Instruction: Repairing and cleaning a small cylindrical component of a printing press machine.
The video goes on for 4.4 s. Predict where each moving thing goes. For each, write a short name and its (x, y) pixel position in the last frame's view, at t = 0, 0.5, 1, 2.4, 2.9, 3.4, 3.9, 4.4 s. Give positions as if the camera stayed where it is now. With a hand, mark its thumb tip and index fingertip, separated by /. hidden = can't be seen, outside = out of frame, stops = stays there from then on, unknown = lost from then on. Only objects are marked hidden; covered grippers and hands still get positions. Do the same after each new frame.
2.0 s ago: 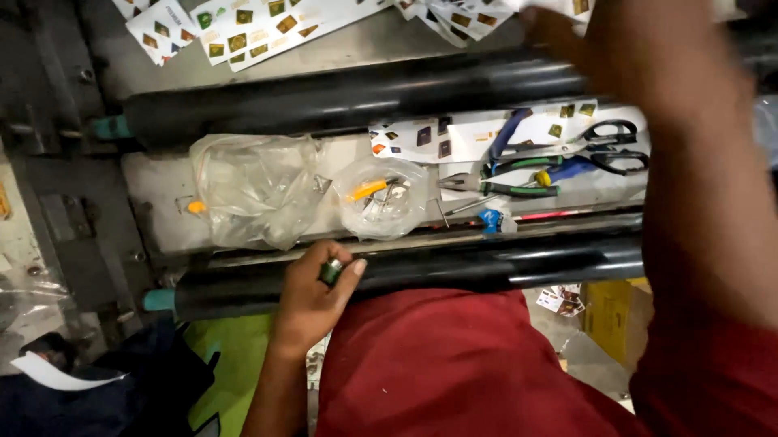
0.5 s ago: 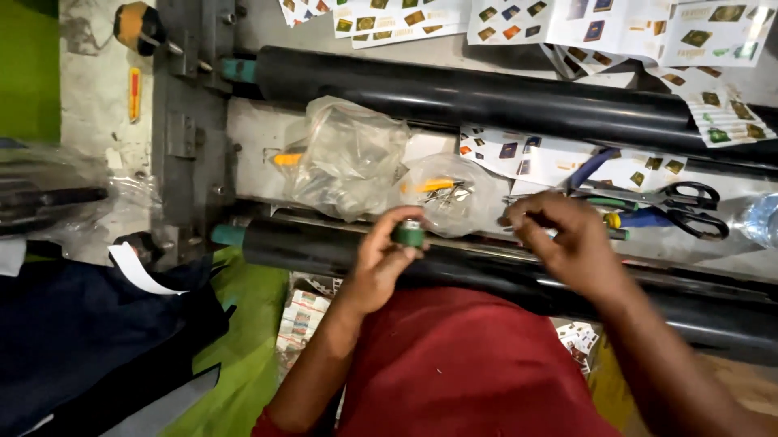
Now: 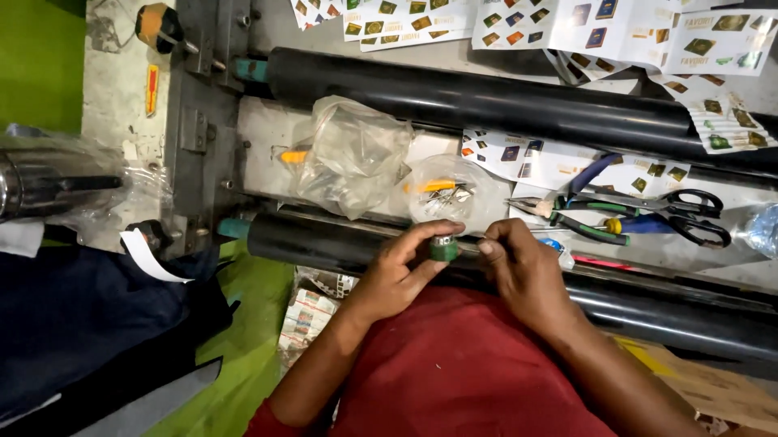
small green and metal cylindrical roller: (444, 248) (448, 254) (451, 260) (432, 259) (428, 261) (435, 258) stops
small metal Allen key: (472, 238) (469, 244) (466, 252) (447, 258) (448, 259) (449, 260) (458, 239) hidden
left hand: (444, 262)/(453, 229) (448, 269)/(455, 235) (451, 275)/(457, 239) (419, 232)/(444, 251) (422, 231)/(442, 256) (425, 250)/(446, 250) (439, 276)/(440, 254) (419, 247)/(441, 246)
right hand: (483, 245)/(490, 242) (479, 248)/(484, 245) (472, 256)/(478, 251) (466, 268)/(455, 266) (463, 273)/(442, 264) (469, 261)/(452, 252) (461, 252)/(459, 245) (456, 291)/(438, 277)

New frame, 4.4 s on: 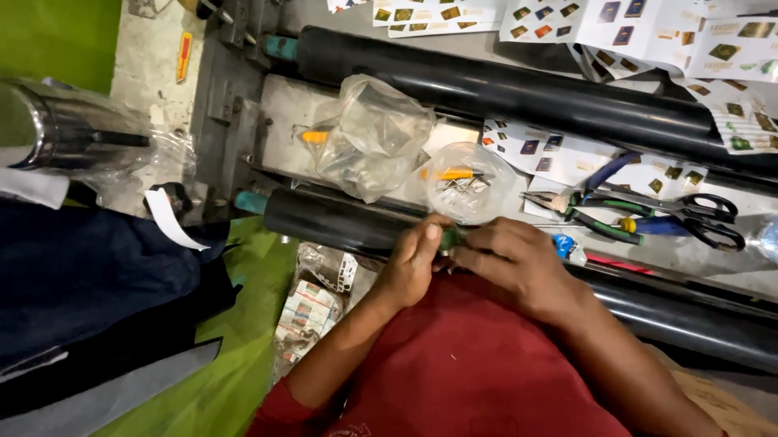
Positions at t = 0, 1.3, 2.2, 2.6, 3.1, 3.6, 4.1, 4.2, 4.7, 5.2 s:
small green and metal cylindrical roller: (450, 240) (447, 252) (426, 230) (444, 255) (434, 239) (437, 250) (444, 255) (444, 256) (447, 258) (425, 232)
small metal Allen key: hidden (467, 236) (458, 241) (467, 241) (455, 253) (467, 246) (469, 245) (469, 241) (463, 240) (455, 242)
left hand: (437, 227)/(457, 230) (431, 234)/(457, 244) (407, 218)/(431, 220) (429, 239)/(451, 245) (422, 231)/(441, 225) (417, 232)/(445, 243) (425, 239)/(451, 250) (425, 238)/(453, 251) (431, 239)/(461, 239) (404, 220)/(431, 227)
right hand: (473, 269)/(457, 253) (486, 229)/(479, 215) (475, 266)/(474, 243) (479, 229)/(463, 208) (457, 292)/(452, 274) (481, 257)/(476, 237) (482, 233)/(471, 218) (481, 231)/(469, 215) (466, 231)/(455, 214) (468, 285)/(466, 275)

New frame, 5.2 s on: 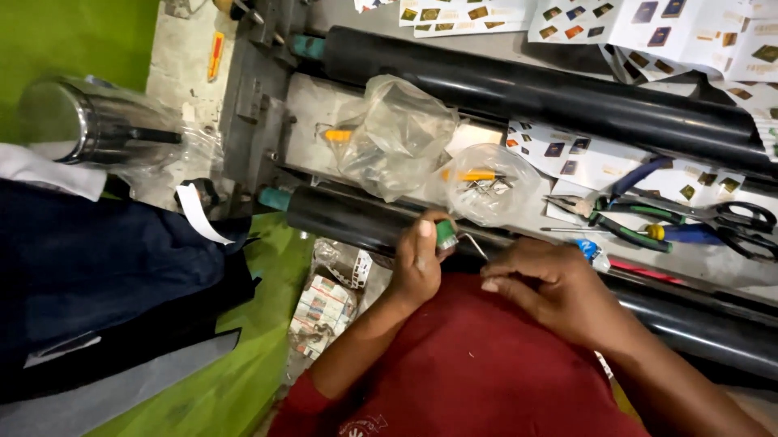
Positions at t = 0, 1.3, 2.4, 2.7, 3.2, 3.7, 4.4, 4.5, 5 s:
small green and metal cylindrical roller: (445, 234) (458, 235) (457, 227) (463, 230) (468, 237) (478, 246) (452, 241) stops
small metal Allen key: (477, 246) (478, 236) (481, 230) (478, 232) (483, 238) (493, 241) (501, 241) (498, 245) (494, 253)
left hand: (425, 222)/(451, 230) (441, 222)/(461, 227) (440, 202)/(455, 235) (449, 206)/(461, 240) (459, 210)/(483, 242) (481, 241)/(482, 230) (457, 245)/(462, 231) (450, 230)/(461, 232) (441, 224)/(452, 241)
right hand: (488, 290)/(487, 279) (494, 250)/(490, 234) (494, 247)/(492, 229) (490, 242)/(483, 223) (493, 241)/(488, 230) (499, 249)/(497, 241) (506, 251)/(505, 244) (505, 253)/(503, 245) (501, 257)/(499, 251)

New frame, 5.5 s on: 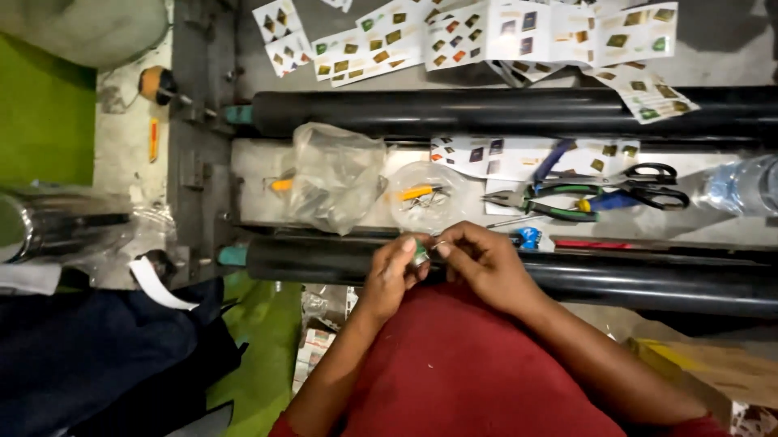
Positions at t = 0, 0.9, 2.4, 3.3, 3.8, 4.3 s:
small green and metal cylindrical roller: (419, 255) (537, 290) (630, 427) outside outside outside
small metal Allen key: (433, 246) (539, 265) (631, 402) outside outside outside
left hand: (409, 240)/(429, 245) (553, 265)/(550, 261) (659, 427)/(655, 416) outside outside outside
right hand: (442, 250)/(439, 251) (549, 265)/(535, 270) (645, 407)/(641, 416) outside outside outside

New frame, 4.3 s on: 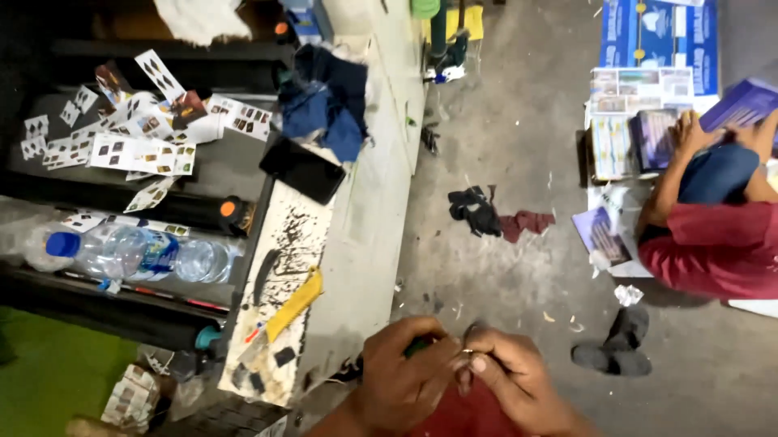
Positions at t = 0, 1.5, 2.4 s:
small green and metal cylindrical roller: (418, 347) outside outside
small metal Allen key: (467, 352) outside outside
left hand: (457, 353)/(453, 340) outside outside
right hand: (470, 354)/(460, 362) outside outside

